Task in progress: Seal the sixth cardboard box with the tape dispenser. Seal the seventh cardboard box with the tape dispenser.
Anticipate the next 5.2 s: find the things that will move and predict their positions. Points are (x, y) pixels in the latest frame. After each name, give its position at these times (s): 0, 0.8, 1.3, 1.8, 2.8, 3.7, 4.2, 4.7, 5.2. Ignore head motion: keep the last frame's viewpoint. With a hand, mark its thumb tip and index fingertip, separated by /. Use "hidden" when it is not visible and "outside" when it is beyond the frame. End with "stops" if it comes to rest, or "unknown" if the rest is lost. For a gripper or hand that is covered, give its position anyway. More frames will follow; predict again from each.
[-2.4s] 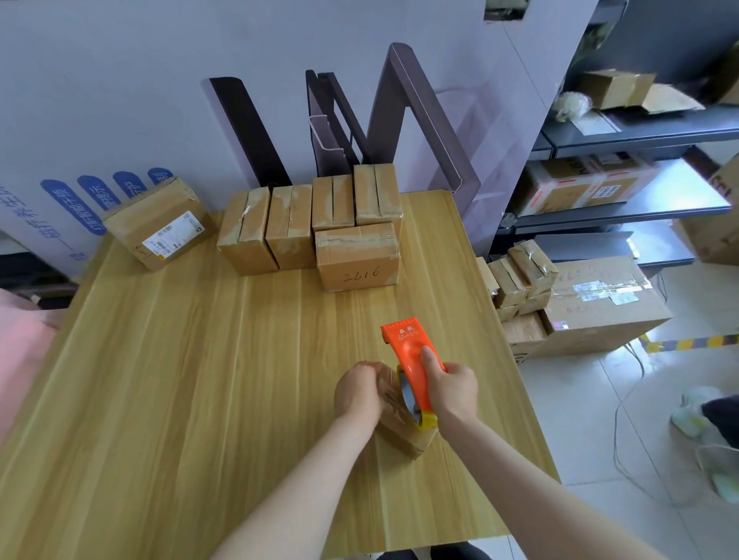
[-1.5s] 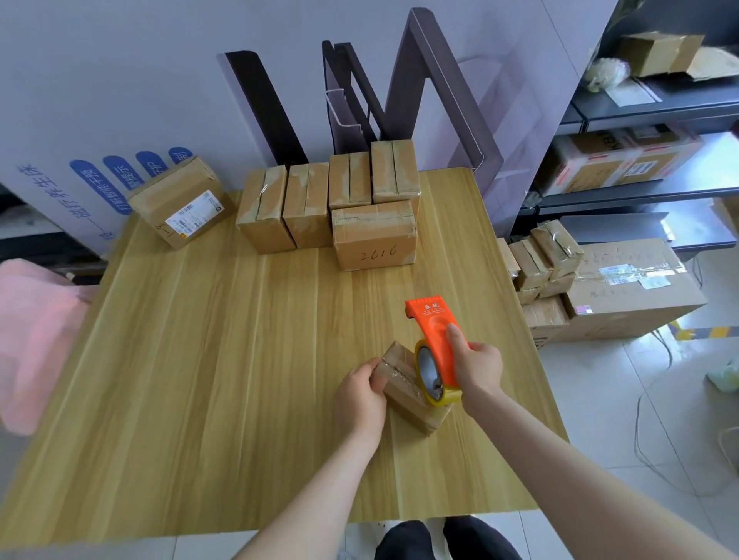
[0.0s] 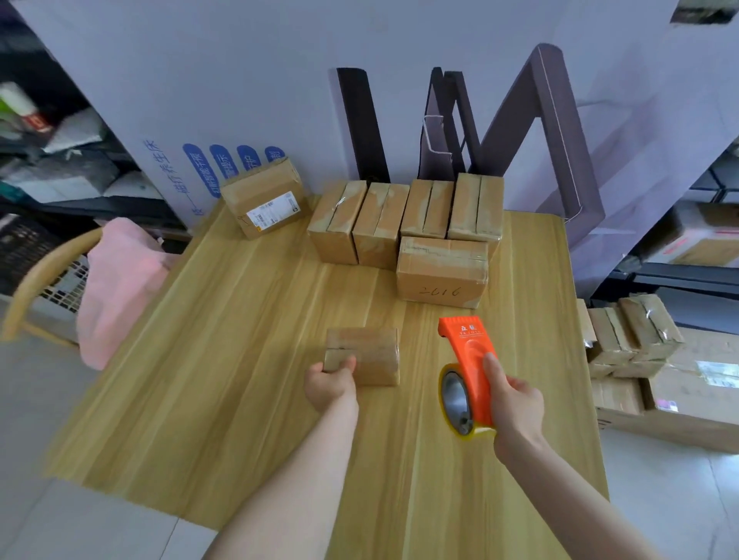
orange tape dispenser: (471, 369) (376, 294) (300, 226) (287, 184) (367, 280) (535, 348) (505, 313) (474, 281) (457, 295)
small cardboard box: (363, 356) (367, 269) stops
cardboard box with white label: (264, 197) (264, 197) (264, 197) (265, 190) (295, 307) (402, 424) (393, 416) stops
left hand: (354, 356)/(338, 366) (349, 260)/(317, 266) (255, 183)/(237, 152) (267, 196)/(250, 163) (287, 336)/(266, 271) (440, 410)/(416, 334) (446, 224)/(460, 228) (417, 224)/(414, 221) (373, 247)/(386, 233)
right hand: (487, 353)/(483, 389) (391, 282)/(383, 314) (313, 214)/(305, 239) (293, 168)/(295, 192) (377, 260)/(386, 301) (563, 331)/(561, 392) (528, 297)/(525, 343) (494, 269)/(494, 299) (471, 278)/(489, 321)

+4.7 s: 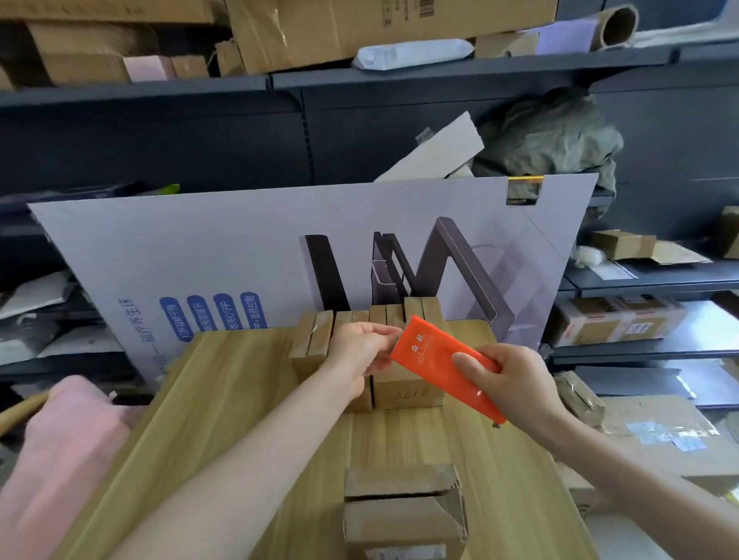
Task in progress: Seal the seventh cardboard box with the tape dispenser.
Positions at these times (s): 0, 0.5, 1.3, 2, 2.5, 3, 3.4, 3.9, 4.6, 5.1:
orange tape dispenser: (447, 365) (439, 376) (457, 471) (441, 482) (441, 481) (444, 480) (451, 477) (504, 491) (491, 475) (462, 427)
cardboard box with white label: (404, 513) (404, 513) (404, 513) (404, 513) (403, 512) (408, 510) (410, 511) (411, 507) (402, 504) (388, 549)
left hand: (401, 336)/(400, 335) (369, 357)/(378, 346) (321, 488)/(320, 487) (337, 504)/(340, 506) (354, 492)/(346, 494) (393, 459)/(394, 480) (392, 462)/(391, 481) (390, 464)/(390, 479) (408, 480)/(384, 470) (386, 408)/(394, 421)
right hand: (456, 355)/(461, 374) (444, 364)/(462, 389) (441, 452)/(471, 461) (431, 464)/(457, 463) (430, 465)/(457, 464) (435, 463)/(463, 468) (441, 462)/(470, 470) (495, 476)/(522, 482) (486, 452)/(516, 475) (473, 414)/(478, 441)

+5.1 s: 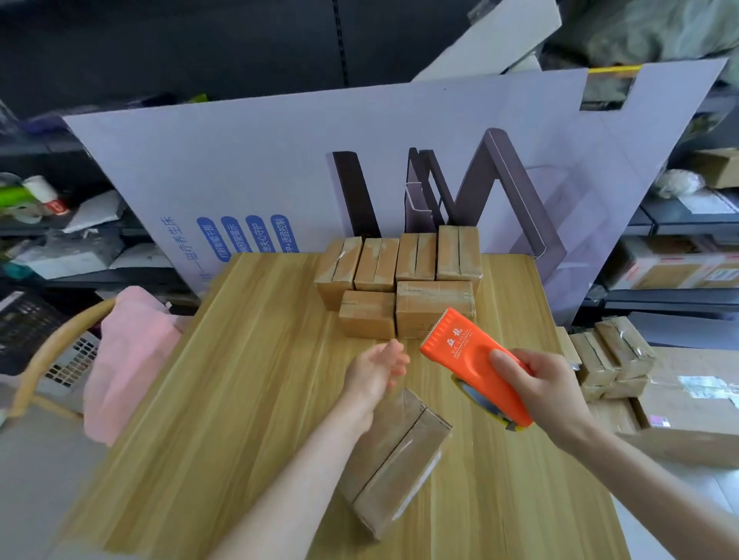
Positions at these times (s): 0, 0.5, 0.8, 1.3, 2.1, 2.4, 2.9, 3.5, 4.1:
orange tape dispenser: (476, 366) (471, 349) (464, 354) (468, 377) (510, 451) (501, 457) (489, 454) (488, 429) (490, 439)
cardboard box with white label: (395, 462) (395, 462) (395, 462) (395, 462) (395, 462) (395, 462) (395, 462) (407, 465) (421, 469)
left hand: (397, 339)/(405, 352) (411, 309)/(430, 327) (412, 310)/(411, 317) (367, 330)/(373, 317) (405, 377)/(404, 379) (400, 380)/(402, 384) (394, 382)/(365, 367) (399, 386)/(400, 398) (397, 393)/(404, 413)
right hand: (490, 354)/(492, 381) (483, 339)/(486, 365) (478, 344)/(475, 359) (478, 369)/(485, 393) (515, 434)/(534, 461) (506, 445)/(522, 472) (496, 442)/(512, 469) (489, 407)/(514, 427) (491, 410)/(506, 431)

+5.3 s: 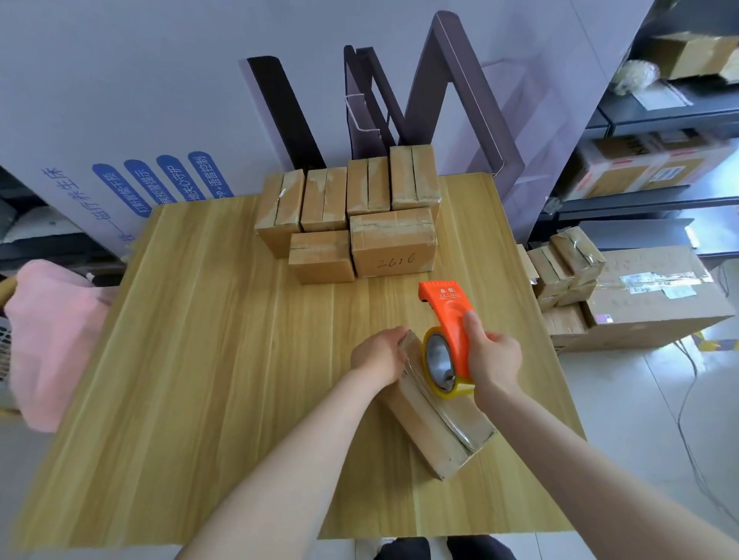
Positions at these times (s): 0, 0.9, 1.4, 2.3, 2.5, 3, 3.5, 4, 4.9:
orange tape dispenser: (450, 333) (449, 334) (440, 335) (461, 332) (436, 332) (405, 267) (388, 236) (416, 260) (454, 382)
cardboard box with white label: (436, 410) (426, 405) (425, 406) (367, 401) (363, 411) (351, 412) stops
left hand: (398, 343)/(410, 331) (376, 356)/(356, 356) (366, 368)/(374, 374) (340, 367)/(333, 369) (338, 376)/(320, 354) (325, 226)/(351, 234) (325, 203)/(321, 198) (261, 202)/(261, 191) (343, 334)/(340, 338)
right hand: (469, 311)/(468, 349) (466, 311)/(469, 348) (454, 312)/(455, 348) (476, 310)/(474, 348) (447, 313)/(446, 343) (421, 251)/(429, 291) (405, 219)/(408, 255) (431, 241)/(452, 278) (458, 367)/(477, 387)

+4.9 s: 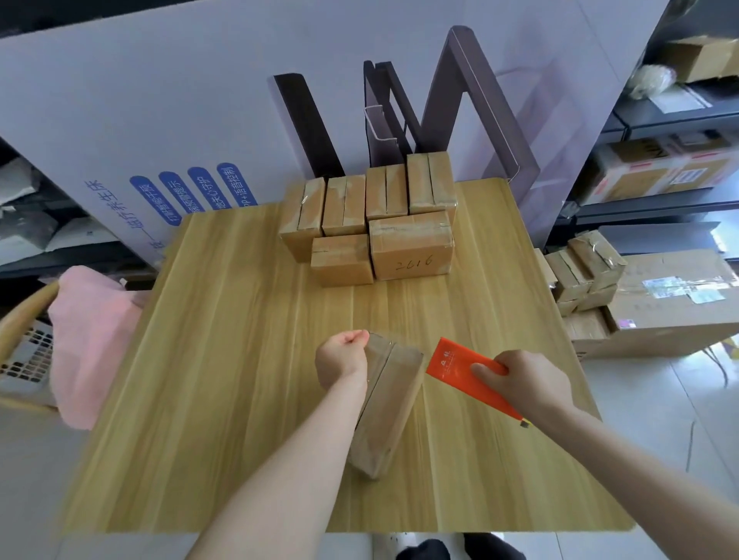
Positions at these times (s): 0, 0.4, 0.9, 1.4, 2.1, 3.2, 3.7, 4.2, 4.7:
orange tape dispenser: (473, 376) (455, 367) (449, 356) (441, 345) (450, 345) (447, 334) (439, 335) (433, 335) (437, 314)
cardboard box with white label: (383, 404) (383, 404) (382, 393) (376, 391) (390, 384) (420, 387) (416, 382) (414, 385) (400, 373)
left hand: (365, 331)/(362, 334) (355, 331)/(360, 332) (361, 348)/(356, 328) (361, 346)/(344, 333) (360, 345)/(356, 342) (394, 325)/(401, 322) (373, 337)/(370, 328) (363, 354)/(356, 349) (363, 358)/(356, 357)
right hand: (478, 362)/(497, 382) (455, 351)/(480, 369) (450, 338)/(477, 357) (442, 324)/(456, 336) (457, 322)/(472, 355) (466, 314)/(460, 351) (453, 314)/(455, 350) (447, 314)/(453, 354) (456, 294)/(454, 330)

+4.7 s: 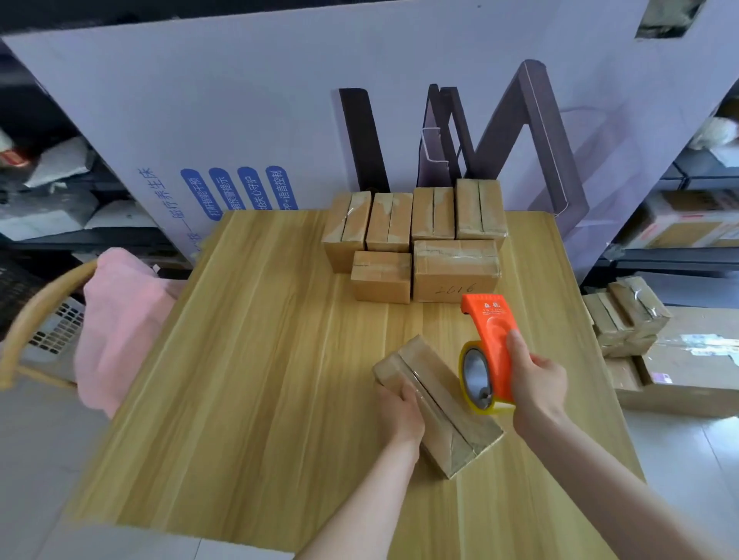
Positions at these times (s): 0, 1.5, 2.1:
orange tape dispenser: (490, 349) (333, 316) (299, 299)
cardboard box with white label: (439, 404) (313, 222) (294, 215)
left hand: (400, 382)/(390, 379) (303, 191)/(295, 190) (253, 231)/(252, 221)
right hand: (513, 331)/(506, 368) (334, 318)/(337, 316) (299, 308)/(306, 295)

